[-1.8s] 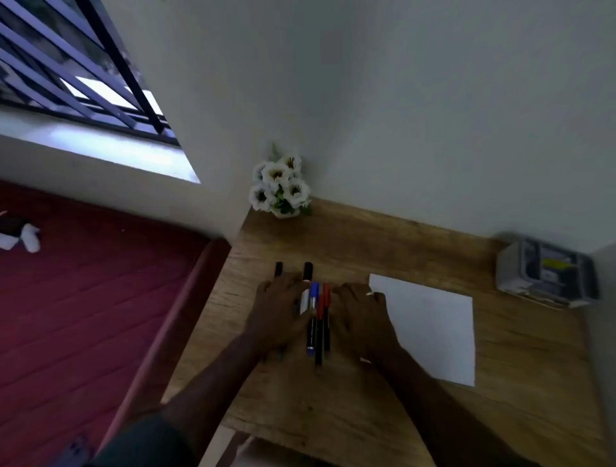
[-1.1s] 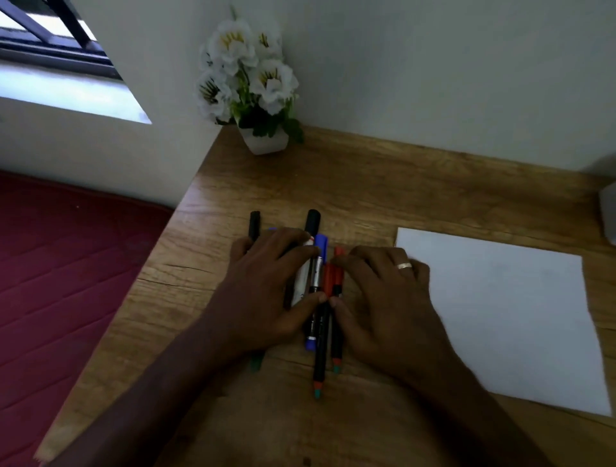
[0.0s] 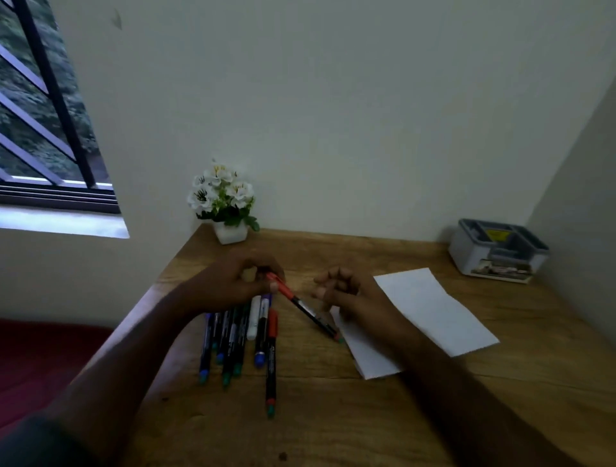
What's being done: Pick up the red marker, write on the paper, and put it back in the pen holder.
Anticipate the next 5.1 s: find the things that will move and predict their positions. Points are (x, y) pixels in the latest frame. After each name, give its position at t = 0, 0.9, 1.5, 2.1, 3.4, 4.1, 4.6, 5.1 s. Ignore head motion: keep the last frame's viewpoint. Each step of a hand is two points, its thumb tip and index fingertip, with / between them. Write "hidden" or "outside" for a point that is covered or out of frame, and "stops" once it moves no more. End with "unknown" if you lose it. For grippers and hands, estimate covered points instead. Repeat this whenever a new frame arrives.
red marker: (304, 307) (360, 279) (364, 284) (357, 288) (344, 294) stops
red marker cap: (279, 285) (326, 292) (297, 289) (299, 300) stops
white sheet of paper: (414, 320) (387, 346) stops
left hand: (279, 286)/(284, 283) (326, 293)/(339, 294) (307, 291)/(308, 284) (311, 300)/(305, 293) (309, 302)/(301, 291) stops
right hand: (319, 291)/(316, 284) (339, 257)/(327, 285) (350, 269)/(334, 283) (329, 281)/(325, 293) (313, 300)/(318, 309) (312, 299)/(322, 309) stops

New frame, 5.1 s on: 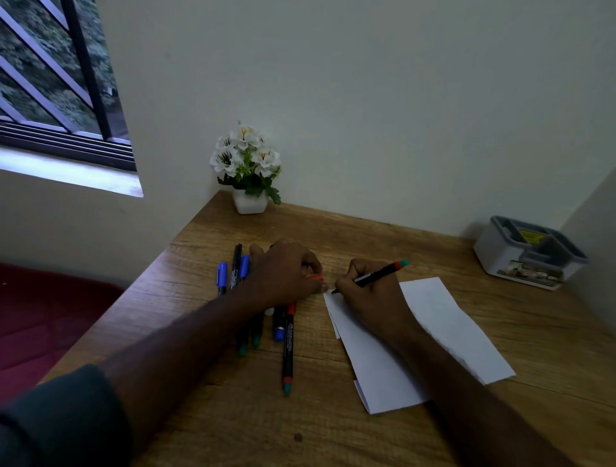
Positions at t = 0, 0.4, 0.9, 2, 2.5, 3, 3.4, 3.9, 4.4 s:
red marker: (372, 276) (373, 277) (375, 276) (388, 271) (381, 278) (383, 276) (383, 275) (386, 275) (400, 267)
left hand: (329, 282)/(320, 268) (331, 285)/(321, 269) (328, 282)/(320, 267) (333, 286)/(327, 266) (333, 286)/(327, 268) (332, 285)/(326, 267) (333, 285)/(326, 266) (332, 286)/(326, 266) (317, 281)/(308, 276)
right hand: (336, 279)/(346, 291) (337, 281)/(349, 291) (341, 279)/(350, 290) (352, 274)/(360, 284) (346, 278)/(354, 290) (347, 277)/(354, 288) (349, 278)/(356, 287) (350, 277)/(358, 287) (362, 261)/(364, 269)

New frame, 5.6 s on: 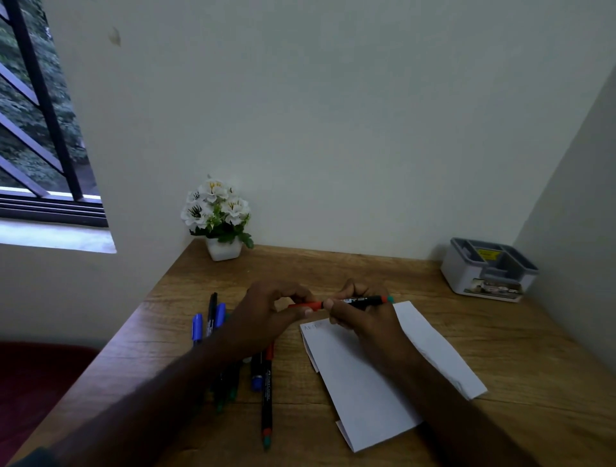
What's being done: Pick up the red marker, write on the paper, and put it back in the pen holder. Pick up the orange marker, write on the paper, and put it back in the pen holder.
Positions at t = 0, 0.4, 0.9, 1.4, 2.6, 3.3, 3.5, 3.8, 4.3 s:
red marker: (351, 302) (350, 303) (393, 249) (501, 247) (490, 256) stops
orange-red marker: (268, 393) (268, 393) (268, 393) (268, 393) (268, 393) (268, 388) (274, 393) (281, 356) (345, 303)
orange-red marker cap: (269, 352) (269, 352) (269, 352) (269, 352) (269, 352) (269, 349) (271, 341) (275, 329) (327, 297)
left hand: (310, 306)/(318, 297) (319, 307)/(320, 299) (374, 290)/(370, 265) (454, 286)/(459, 265) (305, 309)/(314, 304) (260, 347)/(259, 341) (265, 347)/(257, 342) (271, 334)/(280, 324) (325, 293)/(325, 291)
right hand: (326, 302)/(331, 309) (322, 303)/(325, 305) (392, 271)/(386, 249) (519, 249)/(509, 246) (329, 322)/(327, 324) (263, 365)/(271, 362) (269, 371)/(281, 355) (264, 347)/(277, 337) (347, 302)/(336, 300)

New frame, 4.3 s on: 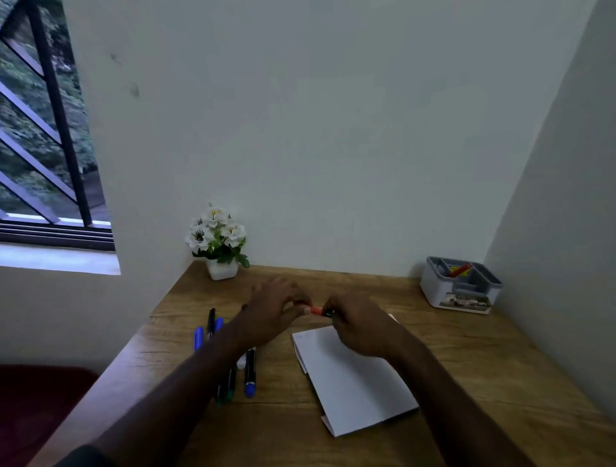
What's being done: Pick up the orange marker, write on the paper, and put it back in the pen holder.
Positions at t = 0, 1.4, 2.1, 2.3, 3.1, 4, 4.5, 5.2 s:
orange-red marker: (330, 314) (346, 319) stops
orange-red marker cap: (315, 310) (305, 333) stops
left hand: (312, 305)/(312, 304) (309, 335)/(307, 320) stops
right hand: (331, 313)/(322, 312) (325, 302)/(320, 317) (323, 326)/(330, 336) (319, 327)/(327, 335) (322, 326)/(331, 333) stops

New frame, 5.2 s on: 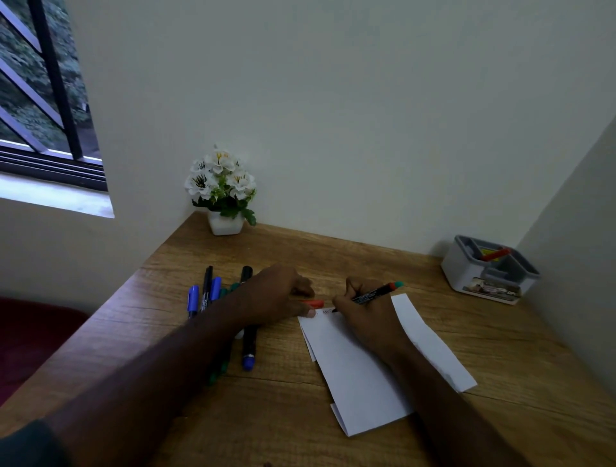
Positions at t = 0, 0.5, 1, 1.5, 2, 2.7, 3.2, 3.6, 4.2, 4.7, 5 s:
orange-red marker: (369, 296) (371, 295) (369, 296) (372, 293) (373, 293) (388, 288) (377, 289) (372, 284) (432, 242) (517, 225) (495, 242)
orange-red marker cap: (314, 304) (315, 304) (314, 304) (314, 304) (314, 304) (318, 281) (324, 284) (331, 283) (395, 260) (542, 226) (499, 235)
left hand: (316, 310)/(316, 285) (316, 309)/(316, 284) (316, 310)/(316, 286) (316, 309)/(316, 282) (317, 309)/(316, 285) (322, 283)/(329, 274) (327, 283)/(336, 277) (329, 284)/(336, 281) (372, 275)/(366, 265) (451, 260)/(447, 255) (442, 261)/(439, 257)
right hand: (336, 298)/(347, 307) (339, 298)/(349, 306) (338, 297)/(348, 305) (341, 297)/(352, 304) (342, 294)/(352, 303) (366, 279)/(364, 287) (357, 282)/(358, 286) (347, 281)/(353, 288) (407, 253)/(396, 245) (523, 224)/(526, 221) (484, 240)/(489, 240)

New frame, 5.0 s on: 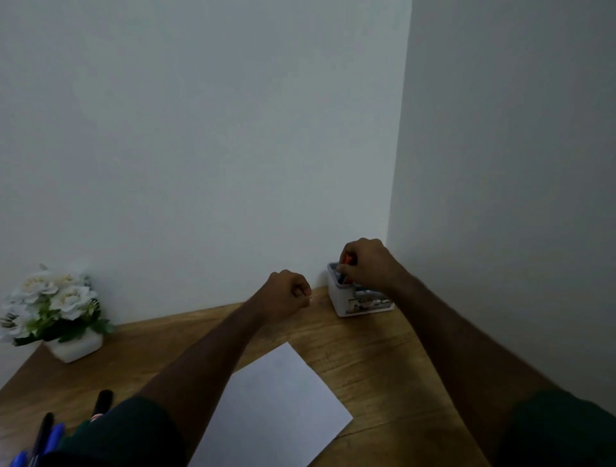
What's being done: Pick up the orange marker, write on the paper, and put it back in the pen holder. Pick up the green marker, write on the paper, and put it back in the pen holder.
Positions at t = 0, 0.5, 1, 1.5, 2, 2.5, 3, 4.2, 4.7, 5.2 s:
orange-red marker: (345, 268) (344, 274) (344, 281) stops
green marker: outside outside outside outside outside (68, 448) (181, 405) (243, 368) stops
green marker cap: (84, 434) (84, 434) (84, 434) (84, 434) (100, 431) (97, 404) hidden (207, 387) stops
white sheet of paper: (269, 411) (269, 411) (269, 411) (269, 411) (269, 411) (269, 411) (254, 435) (259, 444) stops
left hand: (310, 300)/(308, 296) (279, 313)/(279, 313) (97, 405)/(93, 413) (7, 460)/(14, 463) outside (46, 438)/(60, 412) (170, 392)/(171, 390) (203, 409)/(200, 381) (201, 409)/(199, 377) (198, 413)/(197, 378)
right hand: (337, 268)/(343, 265) (316, 276)/(320, 274) (144, 403)/(142, 405) outside outside/(70, 466) (74, 434)/(82, 433) (172, 398)/(171, 388) (220, 373)/(217, 381) (228, 380)/(233, 388) (225, 381)/(232, 389)

